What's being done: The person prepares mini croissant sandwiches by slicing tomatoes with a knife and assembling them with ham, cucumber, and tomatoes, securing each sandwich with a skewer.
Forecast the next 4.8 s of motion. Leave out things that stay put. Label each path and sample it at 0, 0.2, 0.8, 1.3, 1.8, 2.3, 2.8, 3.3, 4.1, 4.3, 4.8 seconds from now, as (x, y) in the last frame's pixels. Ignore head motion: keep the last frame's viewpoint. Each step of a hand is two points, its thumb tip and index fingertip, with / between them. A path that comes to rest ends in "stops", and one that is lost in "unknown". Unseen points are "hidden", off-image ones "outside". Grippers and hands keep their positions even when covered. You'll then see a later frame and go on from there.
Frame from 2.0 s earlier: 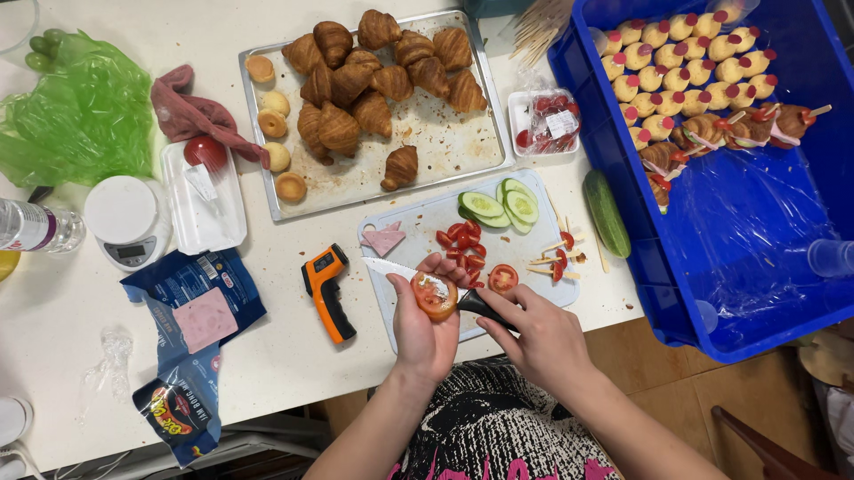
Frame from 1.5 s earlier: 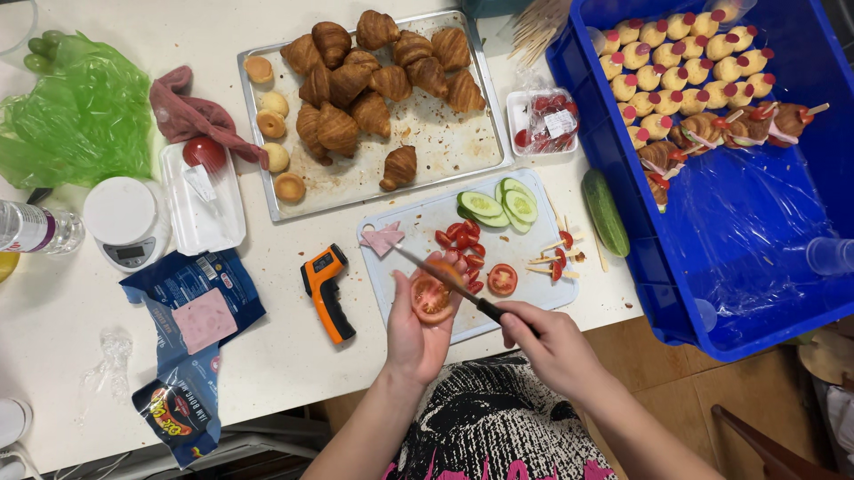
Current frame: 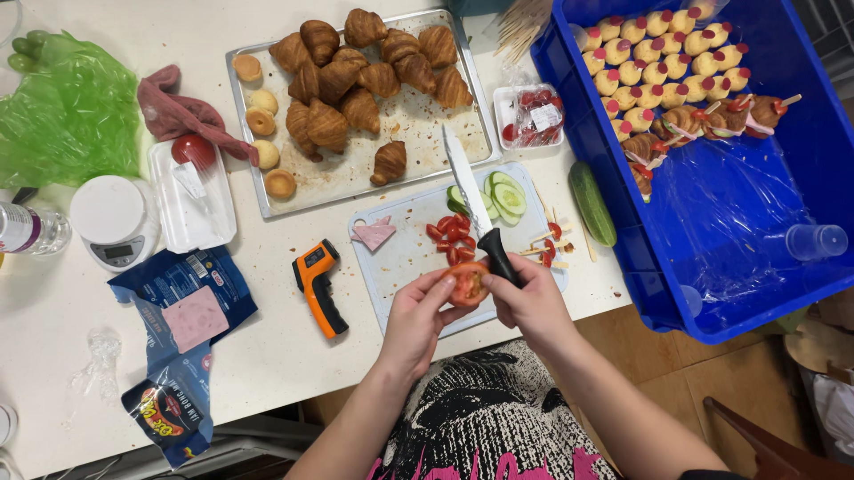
black-handled kitchen knife: (480, 217) (479, 218) (475, 223) (459, 236) (452, 223) (468, 207) (506, 202) (531, 195) outside (517, 83) (482, 266)
large tomato slice: (466, 284) (456, 274) (460, 290) (458, 292) (453, 283) (457, 279) (455, 250) (440, 208) (440, 201) (435, 209) (417, 283)
strip of tomato skin: hidden hidden hidden hidden hidden hidden (486, 269) (483, 241) hidden hidden hidden
left hand: (443, 277)/(463, 269) (446, 280)/(457, 268) (448, 279)/(461, 271) (459, 279)/(465, 271) (458, 271)/(461, 266) (455, 264)/(452, 257) (431, 239)/(441, 234) (414, 207)/(421, 206) (418, 204)/(423, 205) (421, 204)/(413, 190) (411, 274)/(411, 264)
right hand: (485, 276)/(481, 272) (479, 278)/(478, 267) (478, 284)/(479, 272) (471, 283)/(469, 276) (463, 269)/(475, 274) (466, 258)/(466, 264) (504, 259)/(500, 262) (513, 249)/(509, 248) outside/(524, 4) (512, 123)/(508, 129) (493, 295)/(491, 313)

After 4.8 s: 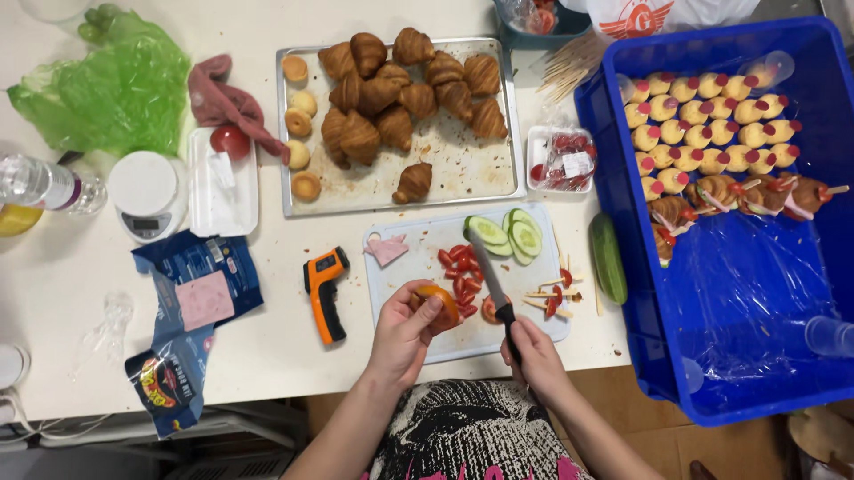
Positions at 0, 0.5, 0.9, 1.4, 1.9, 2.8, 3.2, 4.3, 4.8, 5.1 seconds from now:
black-handled kitchen knife: (499, 297) (467, 322) (473, 332) (423, 319) (415, 314) stops
large tomato slice: (435, 307) (414, 313) (395, 318) (414, 324) (471, 319) (476, 327) stops
left hand: (431, 297)/(432, 286) (396, 294)/(418, 299) (377, 286)/(416, 271) (407, 308)/(427, 265) (451, 327)/(458, 301) (460, 338)/(465, 317) (457, 336)/(463, 322) (446, 331)/(461, 320) (455, 338)/(450, 330) (454, 337)/(462, 334)
right hand: (505, 327)/(500, 343) (496, 355)/(480, 350) (488, 349)/(488, 335) (457, 337)/(457, 318) (482, 319)/(469, 311) (481, 327)/(468, 320) (479, 328)/(465, 321) (477, 323)/(462, 317) (479, 330)/(465, 323) (482, 330)/(465, 322)

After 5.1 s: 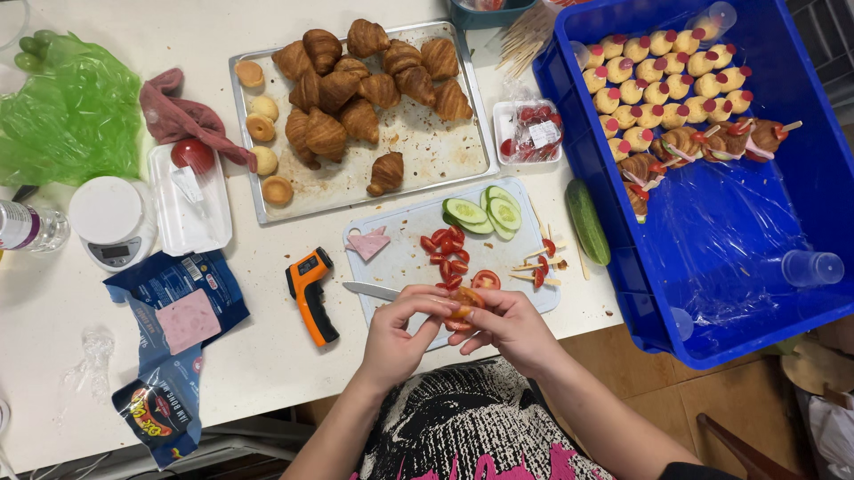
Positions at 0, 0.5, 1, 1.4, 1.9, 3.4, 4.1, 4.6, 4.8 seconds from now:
large tomato slice: (462, 309) (458, 309) (454, 307) (457, 304) (477, 304) (483, 285) (489, 270) (489, 269) (482, 273)
left hand: (442, 318)/(450, 313) (445, 307)/(453, 291) (446, 310)/(449, 291) (447, 304)/(449, 287) (466, 310)/(466, 303) (472, 287)/(475, 276) (486, 267)/(492, 260) (481, 261)/(493, 259) (473, 261)/(491, 266)
right hand: (470, 308)/(453, 304) (472, 307)/(449, 288) (465, 303)/(452, 297) (468, 293)/(458, 291) (486, 297)/(474, 292) (489, 276)/(478, 274) (495, 251)/(485, 258) (495, 255)/(482, 250) (486, 257)/(474, 254)

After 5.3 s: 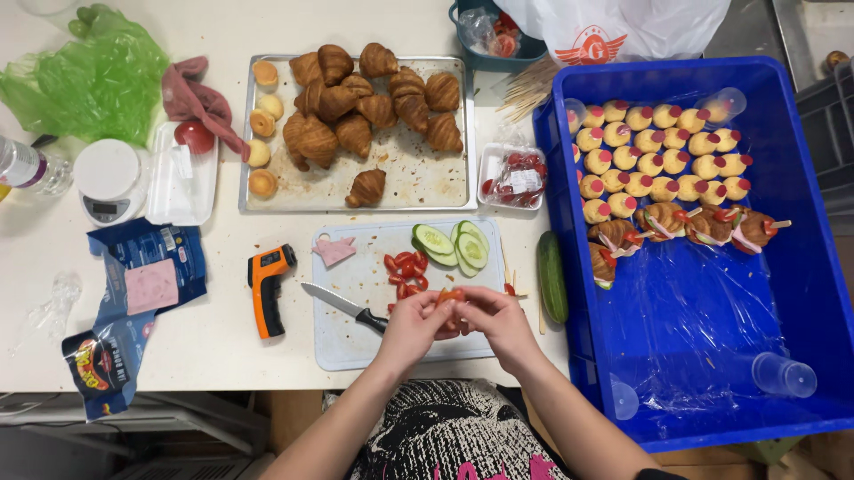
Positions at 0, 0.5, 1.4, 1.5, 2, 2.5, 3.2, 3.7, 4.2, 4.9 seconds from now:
large tomato slice: (451, 308) (480, 277) (516, 235) (498, 245) (452, 275) (389, 302) (391, 303) hidden hidden hidden
cucumber slice: hidden hidden hidden hidden (473, 240) (470, 256) (393, 296) (357, 310) (288, 309) (332, 324)
triangular ham piece: (335, 251) (335, 251) (335, 251) (335, 251) (335, 251) (335, 251) (335, 251) (335, 251) (328, 257) (341, 317)
left hand: (446, 300)/(456, 298) (473, 267)/(472, 266) (501, 167)/(501, 170) (490, 218)/(510, 222) (442, 259)/(458, 255) (376, 287)/(393, 279) (380, 288)/(400, 278) (354, 301)/(369, 291) (273, 300)/(295, 289) (324, 287)/(360, 293)
right hand: (468, 303)/(460, 289) (491, 261)/(479, 263) (533, 224)/(521, 226) (514, 233)/(503, 235) (474, 261)/(477, 249) (466, 261)/(478, 240) (404, 295)/(406, 287) (370, 310)/(378, 286) (334, 270)/(334, 253) (342, 316)/(333, 306)

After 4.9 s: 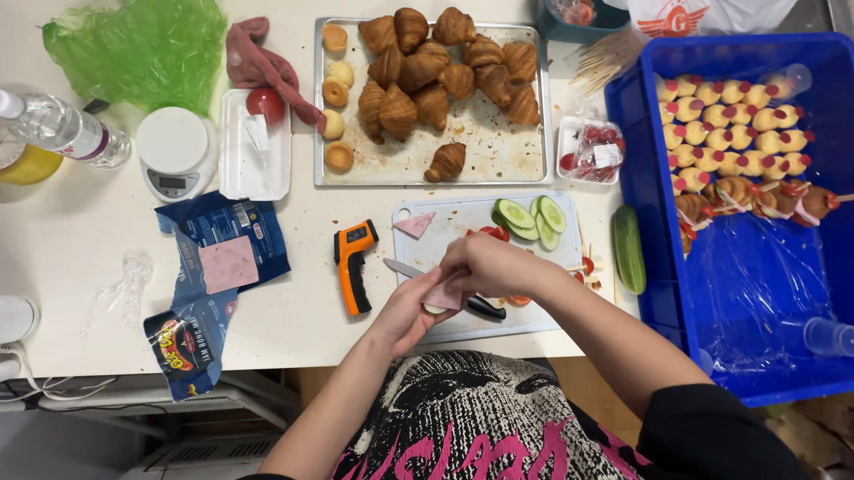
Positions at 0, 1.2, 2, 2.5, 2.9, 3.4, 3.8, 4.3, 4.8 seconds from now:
large tomato slice: hidden (474, 278) (484, 264) (477, 280) (485, 274) (477, 257) (484, 260) hidden hidden
cucumber slice: (435, 301) (471, 262) (474, 261) (467, 266) (451, 254) (467, 257) (468, 260) (478, 255) (477, 253)
triangular ham piece: (446, 295) (470, 268) (468, 261) (465, 269) (449, 262) (459, 260) (467, 261) stops
left hand: (429, 264)/(459, 270) (470, 265)/(471, 254) (464, 254)/(477, 255) (462, 258)/(467, 258) (452, 263)/(453, 255) (456, 251)/(469, 250) (460, 254)/(464, 243) stops
right hand: (455, 294)/(443, 283) (484, 271)/(479, 261) (498, 266)/(484, 251) (496, 274)/(487, 269) (493, 279)/(485, 270) (478, 281)/(479, 267) (480, 282)/(474, 261) (482, 266)/(473, 260) (479, 258)/(472, 256)

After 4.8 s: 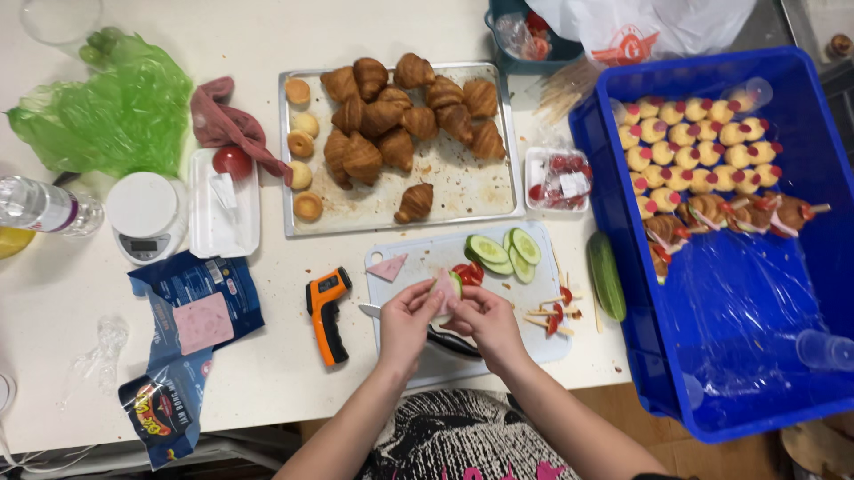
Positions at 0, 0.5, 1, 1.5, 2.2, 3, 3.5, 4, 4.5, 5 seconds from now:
cucumber slice: (450, 289) (476, 279) (483, 276) (491, 309) (495, 311) (496, 312) (492, 304) (487, 298) (483, 298) (480, 290)
triangular ham piece: (443, 292) (471, 278) (482, 273) (483, 310) (488, 313) (489, 313) (484, 309) (480, 301) (477, 299) (474, 291)
mini croissant: (415, 203) (422, 195) (451, 248) (454, 294) (460, 303) (458, 303) (456, 300) (462, 297) stops
left hand: (439, 293)/(437, 279) (429, 217)/(411, 180) (460, 275)/(448, 232) (467, 322)/(453, 270) (469, 326)/(456, 277) (466, 328)/(454, 281) (465, 323)/(453, 279) (473, 320)/(453, 279) stops
right hand: (451, 296)/(445, 293) (482, 279)/(474, 276) (497, 271)/(483, 265) (499, 315)/(491, 309) (502, 314)/(493, 306) (503, 316)/(495, 307) (498, 310)/(493, 304) (486, 309)/(481, 302) (482, 304)/(478, 300) (480, 305)/(480, 289)

